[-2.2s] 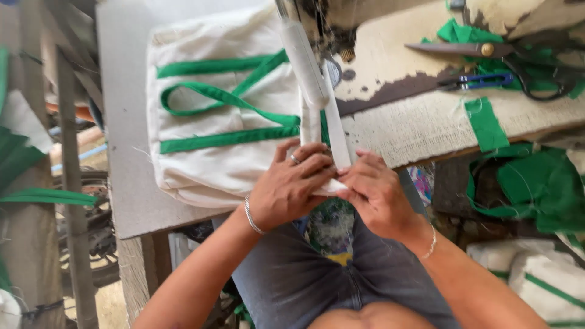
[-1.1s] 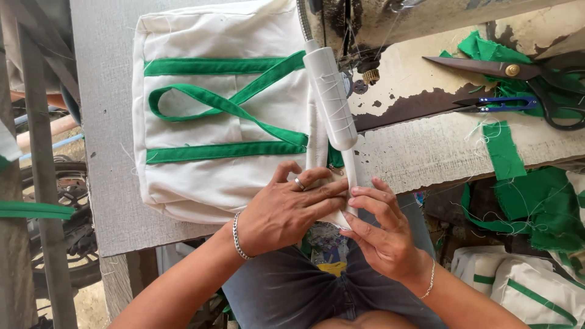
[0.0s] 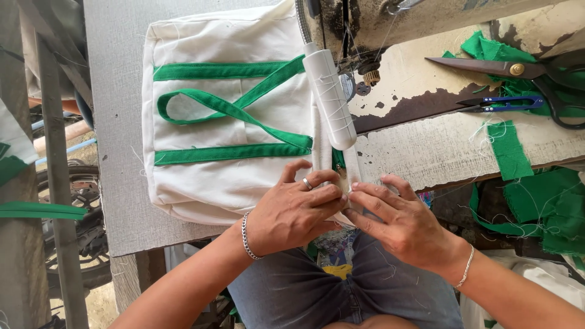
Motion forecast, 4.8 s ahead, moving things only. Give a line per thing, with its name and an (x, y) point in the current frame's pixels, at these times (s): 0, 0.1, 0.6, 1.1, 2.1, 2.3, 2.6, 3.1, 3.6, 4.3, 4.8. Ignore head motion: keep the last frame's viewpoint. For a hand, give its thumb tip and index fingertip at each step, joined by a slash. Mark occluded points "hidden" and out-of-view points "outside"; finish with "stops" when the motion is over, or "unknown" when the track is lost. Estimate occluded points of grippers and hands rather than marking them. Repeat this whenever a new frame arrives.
white tote bag with green straps: (239, 117) (240, 115) (245, 112) (245, 112) (246, 122) (247, 125) (248, 117) (230, 52) (230, 58) (238, 70) (228, 62)
left hand: (339, 223)/(342, 201) (345, 227)/(339, 202) (351, 230)/(340, 176) (348, 234)/(352, 163) (353, 227)/(349, 165) (358, 227)/(353, 166) (351, 216)/(350, 158) (311, 135)/(320, 113) (321, 150)/(324, 127) (334, 161)/(334, 148) (333, 159)/(333, 145)
right hand: (364, 216)/(346, 210) (362, 220)/(347, 212) (365, 214)/(353, 212) (363, 226)/(356, 223) (376, 221)/(350, 211) (382, 220)/(355, 210) (385, 214)/(351, 201) (353, 153)/(336, 144) (331, 149)/(333, 143) (335, 157)/(342, 156) (343, 159)/(346, 156)

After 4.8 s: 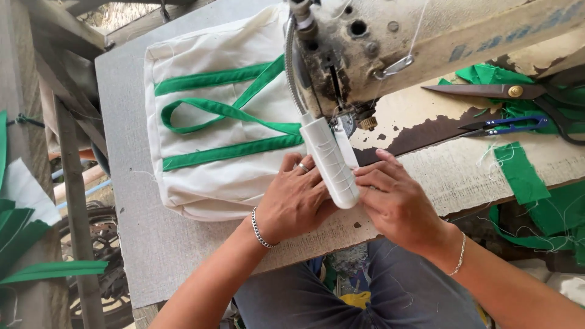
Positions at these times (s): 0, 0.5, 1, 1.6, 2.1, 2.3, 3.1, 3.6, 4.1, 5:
white tote bag with green straps: (233, 119) (231, 119) (230, 118) (231, 119) (230, 119) (231, 117) (234, 121) (233, 121) (230, 122) (224, 143)
left hand: (342, 200)/(341, 185) (343, 197)/(335, 190) (341, 202)/(332, 195) (344, 198)/(342, 186) (349, 205)/(334, 174) (347, 200)/(334, 175) (343, 196)/(344, 158) (341, 195)/(348, 166) (347, 197)/(345, 157) (344, 190)/(336, 153)
right hand: (353, 198)/(355, 195) (353, 192)/(351, 185) (341, 202)/(344, 181) (348, 202)/(331, 167) (353, 200)/(345, 182) (357, 202)/(352, 196) (348, 169)/(341, 146) (346, 174)/(340, 143) (349, 165)/(344, 137) (367, 155)/(366, 151)

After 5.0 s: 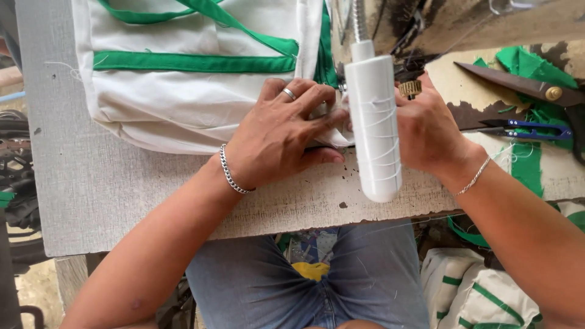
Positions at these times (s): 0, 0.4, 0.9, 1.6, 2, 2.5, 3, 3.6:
white tote bag with green straps: (201, 66) (202, 84) (200, 83) (197, 67) (197, 67) (199, 78) (198, 79) (198, 54)
left hand: (346, 161)/(348, 114) (348, 161)/(334, 116) (348, 152)/(340, 101) (342, 154)/(340, 110) (343, 161)/(336, 116) (346, 159)/(332, 112) (346, 156)/(331, 108) (340, 117)/(331, 115)
right hand: (373, 125)/(374, 120) (350, 118)/(345, 95) (360, 119)/(350, 93) (370, 118)/(348, 94) (361, 114)/(343, 99) (367, 129)/(343, 107) (365, 125)/(343, 101) (374, 122)/(392, 116)

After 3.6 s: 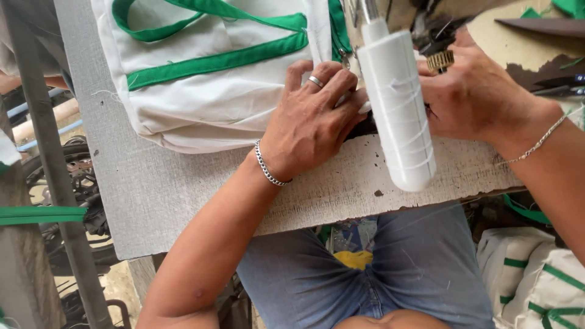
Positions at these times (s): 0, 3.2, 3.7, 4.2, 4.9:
white tote bag with green straps: (219, 62) (200, 30) (200, 18) outside (158, 171)
left hand: (365, 102)/(356, 101) (357, 106)/(355, 98) (356, 108)/(359, 93) (272, 59)/(252, 41) (254, 214)/(262, 228)

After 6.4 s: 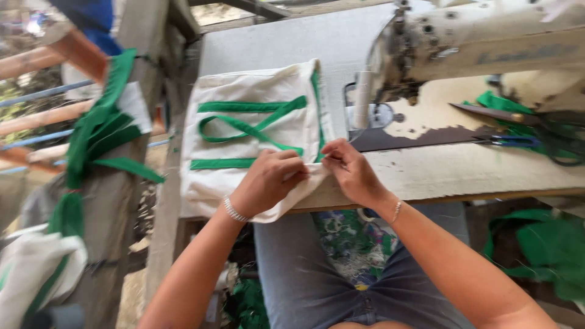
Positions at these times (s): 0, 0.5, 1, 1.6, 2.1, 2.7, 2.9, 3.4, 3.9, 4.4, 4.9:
white tote bag with green straps: (256, 133) (261, 138) (270, 135) (275, 136) (277, 140) (268, 145) (273, 147) (271, 142) (270, 135) (275, 141) (268, 144)
blue thread snips: (510, 141) (493, 145) (423, 173) (320, 182) (353, 189) (366, 208) (376, 209) (389, 208) (395, 215) (392, 229) hidden
left hand: (307, 175)/(301, 176) (300, 163)/(291, 181) (313, 172)/(309, 176) (305, 159)/(301, 171) (307, 154)/(315, 169) (324, 201)/(327, 202) (292, 209)/(295, 213) (324, 193)/(324, 189) (336, 199)/(330, 204) (341, 224)/(339, 221) (321, 242)/(324, 239)
right hand: (323, 160)/(322, 152) (498, 151)/(495, 138) (426, 181)/(423, 172) (315, 188)/(317, 173) (329, 190)/(339, 169) (347, 211)/(350, 184) (358, 208)/(359, 189) (371, 203)/(369, 201) (377, 211)/(374, 214) (372, 223)/(367, 228) (339, 219)/(340, 233)

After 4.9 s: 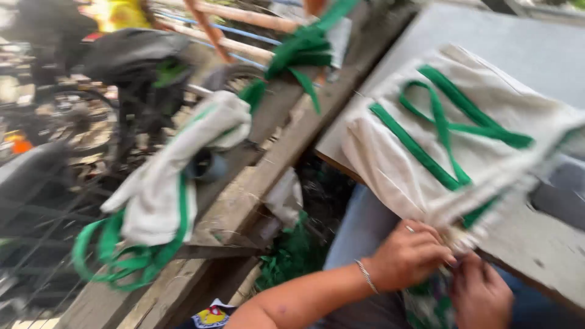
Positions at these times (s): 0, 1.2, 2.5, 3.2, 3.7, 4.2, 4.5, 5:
white tote bag with green straps: (452, 137) (449, 143) (459, 148) (464, 142) (458, 143) (447, 142) (473, 145) (488, 141)
blue thread snips: hidden (476, 266) (461, 264) hidden hidden (522, 217) (562, 273) outside
left hand: (447, 259)/(451, 258) (454, 249)/(452, 239) (453, 260)/(450, 261) (442, 212)/(445, 207) (438, 238)/(442, 228) (435, 203)/(431, 196) (428, 175)/(428, 180) (438, 170)/(426, 181)
right hand: (466, 252)/(456, 264) (454, 257)/(449, 255) (454, 264)/(460, 264) (491, 252)/(479, 233) (523, 200)/(513, 207) (498, 207)/(493, 225) (536, 256)/(523, 267) outside

